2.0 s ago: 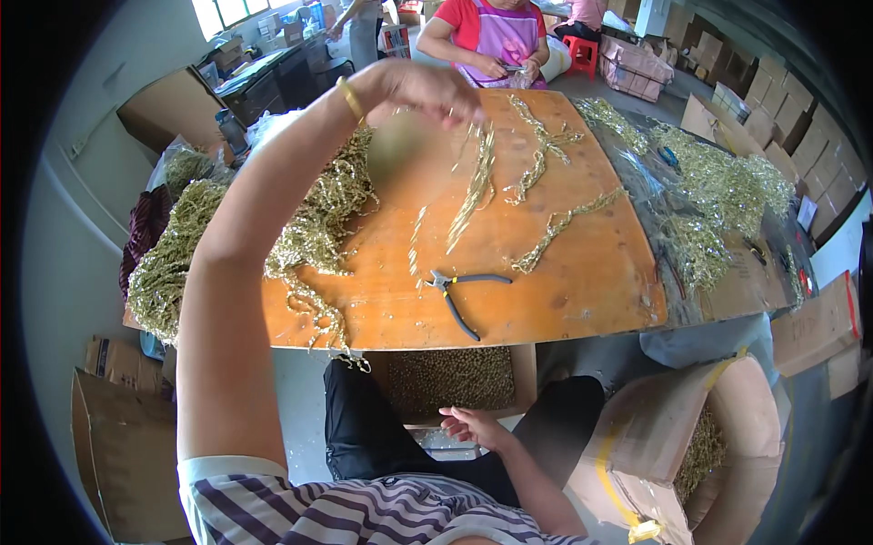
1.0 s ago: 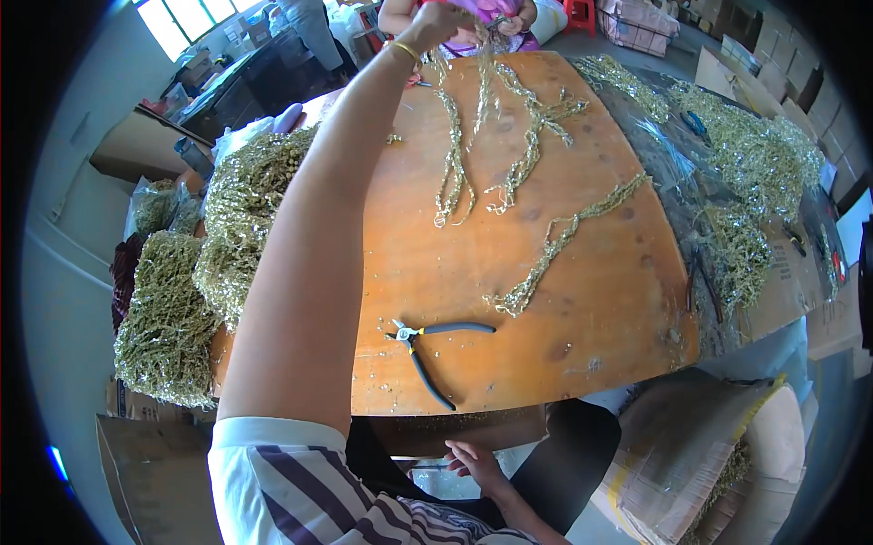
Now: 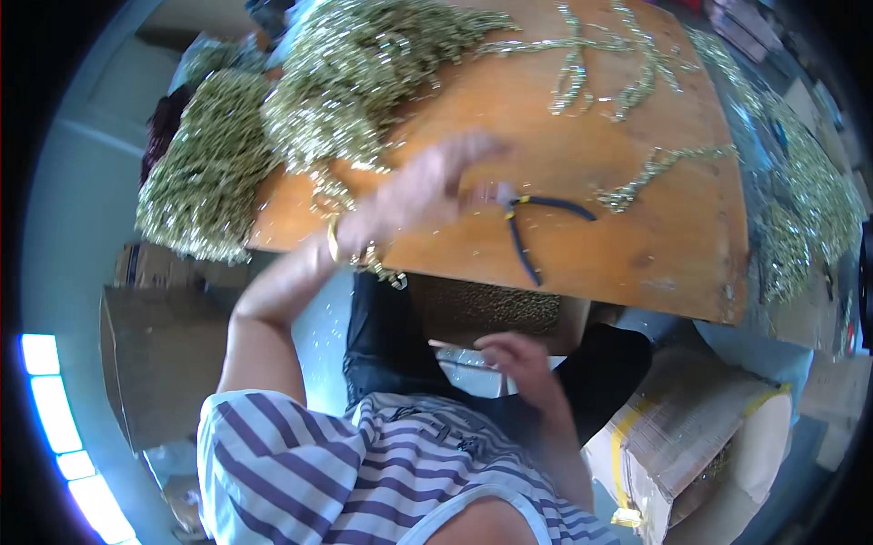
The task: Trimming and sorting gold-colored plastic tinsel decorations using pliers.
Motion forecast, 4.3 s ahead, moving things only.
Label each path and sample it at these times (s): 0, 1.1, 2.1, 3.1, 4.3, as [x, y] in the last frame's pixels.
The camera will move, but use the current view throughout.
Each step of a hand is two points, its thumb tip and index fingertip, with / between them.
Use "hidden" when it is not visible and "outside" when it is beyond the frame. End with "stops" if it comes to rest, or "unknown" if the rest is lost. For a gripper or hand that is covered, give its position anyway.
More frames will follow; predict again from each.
black and yellow cutting pliers: [524, 215] [504, 322] [488, 313] [496, 336] [479, 335]
gold tinsel strand bunch: [352, 229] [352, 229] [351, 239] [440, 357] [449, 325]
left hand: [500, 197]/[512, 155] [366, 275]/[374, 267] [328, 231]/[319, 212] [442, 343]/[455, 345] [453, 305]/[450, 299]
right hand: [493, 346]/[489, 334] [476, 338]/[480, 309] [473, 329]/[476, 308] [478, 359]/[488, 335] [473, 334]/[486, 329]

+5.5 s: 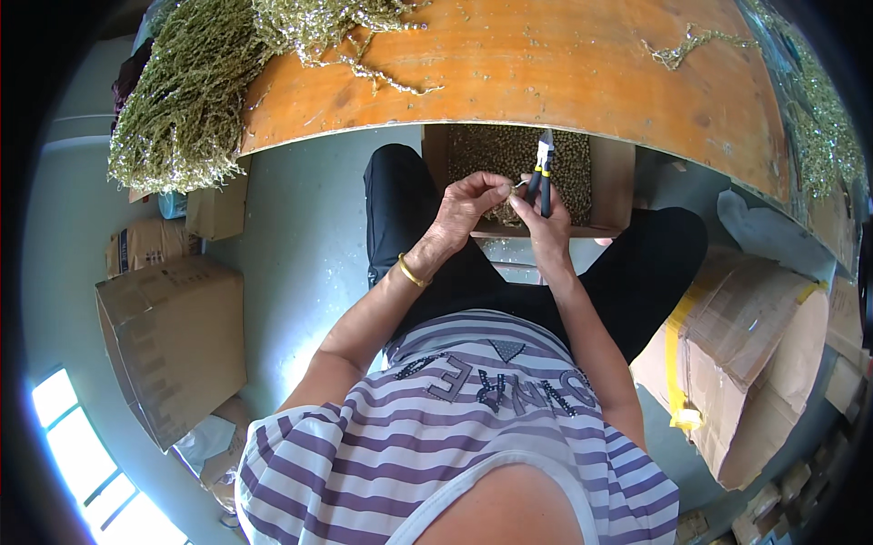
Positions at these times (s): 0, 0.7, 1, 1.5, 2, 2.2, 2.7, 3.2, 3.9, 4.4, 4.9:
black and yellow cutting pliers: [543, 172] [568, 174] [562, 179] [556, 177] [556, 174] [546, 178] [553, 173] [546, 174] [561, 172] [563, 196] [558, 183]
gold tinsel strand bunch: [510, 204] [520, 206] [511, 209] [512, 216] [517, 212] [519, 214] [511, 217] [518, 211] [520, 221] [519, 206] [515, 222]
left hand: [503, 189]/[508, 185] [513, 194]/[512, 182] [514, 195]/[515, 188] [512, 196]/[514, 189] [515, 200]/[515, 188] [515, 207]/[512, 194] [514, 200]/[516, 196] [510, 202]/[510, 197] [511, 205]/[514, 204] [510, 201]/[510, 199] [504, 205]/[512, 206]
right hand: [514, 200]/[523, 179] [526, 207]/[540, 178] [522, 207]/[538, 178] [522, 202]/[533, 180] [528, 204]/[535, 179] [529, 202]/[534, 180] [527, 207]/[530, 183] [525, 205]/[529, 185] [535, 206]/[533, 183] [533, 208]/[552, 189] [529, 206]/[537, 186]

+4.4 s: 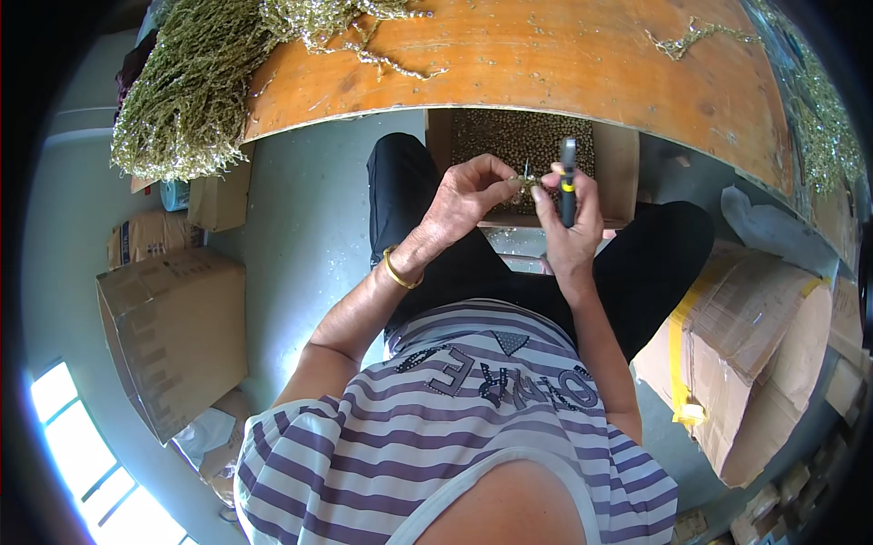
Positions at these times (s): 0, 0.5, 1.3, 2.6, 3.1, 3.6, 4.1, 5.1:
black and yellow cutting pliers: [567, 181] [563, 169] [575, 162] [567, 159] stops
gold tinsel strand bunch: [524, 191] [519, 207] stops
right hand: [537, 193]/[557, 174] [533, 191]/[542, 171] [538, 191]/[544, 168] [540, 189]/[539, 170] [532, 197]/[535, 170] [531, 200]/[535, 171] stops

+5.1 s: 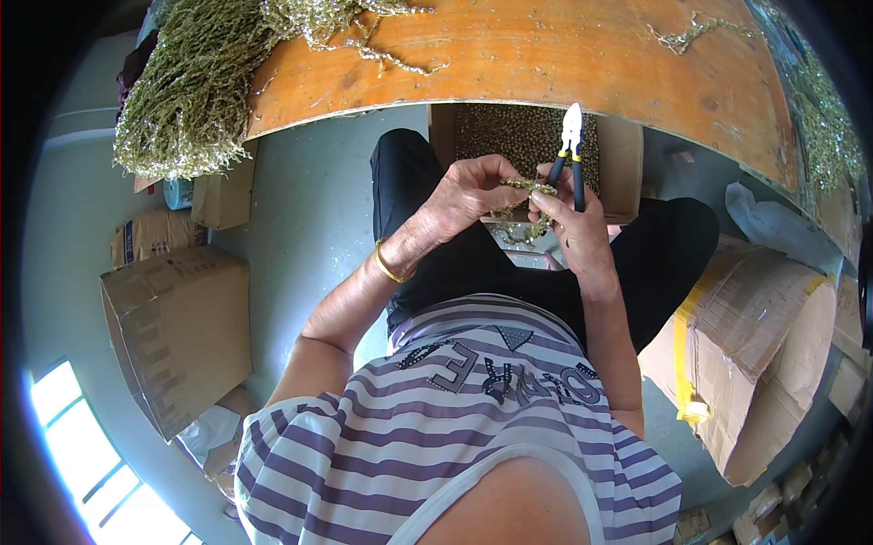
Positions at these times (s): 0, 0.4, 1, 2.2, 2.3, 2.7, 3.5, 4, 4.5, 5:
black and yellow cutting pliers: [570, 154] [558, 148] [549, 155] [551, 152] [547, 149] [556, 143] [570, 167] [574, 159] [567, 170] [553, 175]
gold tinsel strand bunch: [528, 202] [524, 194] [533, 192] [506, 228] [501, 220] [516, 201] [517, 217] [522, 205] [513, 214] [490, 154]
left hand: [519, 194]/[517, 190] [518, 192]/[519, 179] [530, 184]/[535, 185] [494, 188]/[506, 195] [489, 183]/[500, 194] [507, 185]/[514, 182] [519, 197]/[522, 198] [528, 195]/[523, 188] [529, 179]/[530, 191] [495, 144]/[499, 137]
right hand: [537, 197]/[536, 170] [540, 192]/[540, 165] [542, 192]/[545, 164] [525, 210]/[524, 169] [524, 207]/[520, 166] [535, 193]/[530, 162] [539, 192]/[547, 170] [549, 181]/[552, 162] [545, 191]/[552, 176] [559, 195]/[572, 171]

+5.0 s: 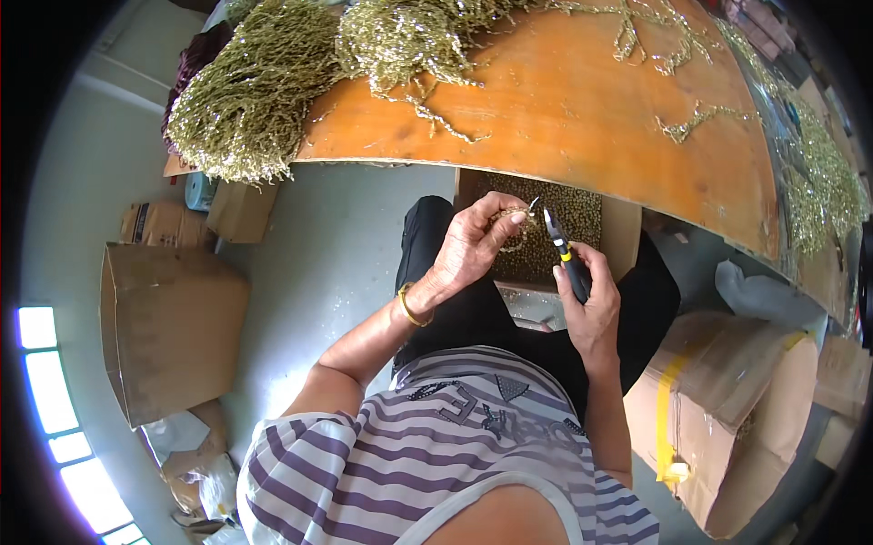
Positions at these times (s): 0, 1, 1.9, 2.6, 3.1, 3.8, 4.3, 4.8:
black and yellow cutting pliers: [563, 251] [562, 266] [555, 267] [556, 265] [558, 271] [552, 280] stops
gold tinsel strand bunch: [514, 228] [516, 274] [515, 256] [508, 239] [522, 270] [512, 275] [505, 280] [513, 279]
left hand: [520, 219]/[523, 214] [512, 239]/[532, 247] [522, 233]/[524, 243] [527, 244]/[526, 234] [523, 234]/[534, 240] [520, 254]/[523, 257] [515, 257]/[520, 257] [519, 249]/[529, 253]
right hand: [566, 269]/[579, 249] [560, 285]/[573, 255] [553, 292]/[557, 274] [548, 289]/[552, 278] [552, 293]/[558, 279] [554, 298]/[562, 277] [548, 301]/[557, 280] [563, 295]/[572, 269]

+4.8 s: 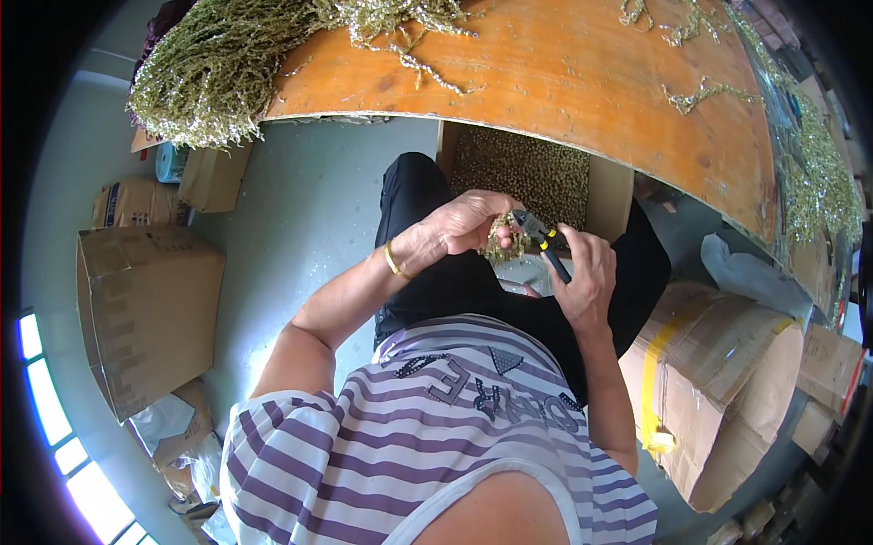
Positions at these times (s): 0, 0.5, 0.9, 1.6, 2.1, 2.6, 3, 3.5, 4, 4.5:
black and yellow cutting pliers: [543, 238] [554, 239] [555, 231] [579, 199] [549, 241] [544, 239] [547, 246] [566, 230] [561, 194] [544, 192]
gold tinsel strand bunch: [505, 237] [517, 221] [512, 237] [522, 241] [525, 191] [525, 201] [512, 225] [502, 225] [525, 204] [519, 207]
left hand: [512, 206]/[522, 211] [524, 221]/[526, 198] [523, 211]/[524, 208] [526, 224]/[528, 232] [522, 212]/[524, 213] [514, 211]/[515, 196] [523, 193]/[522, 191] [504, 182]/[511, 194] [524, 202]/[529, 203] [526, 207]/[528, 207]
right hand: [558, 257]/[570, 229] [553, 253]/[565, 231] [553, 252]/[566, 230] [550, 226]/[555, 203] [549, 261]/[565, 235] [548, 257]/[561, 235] [543, 262]/[553, 247] [554, 247]/[567, 231] [533, 211]/[546, 190] [539, 212]/[557, 183]

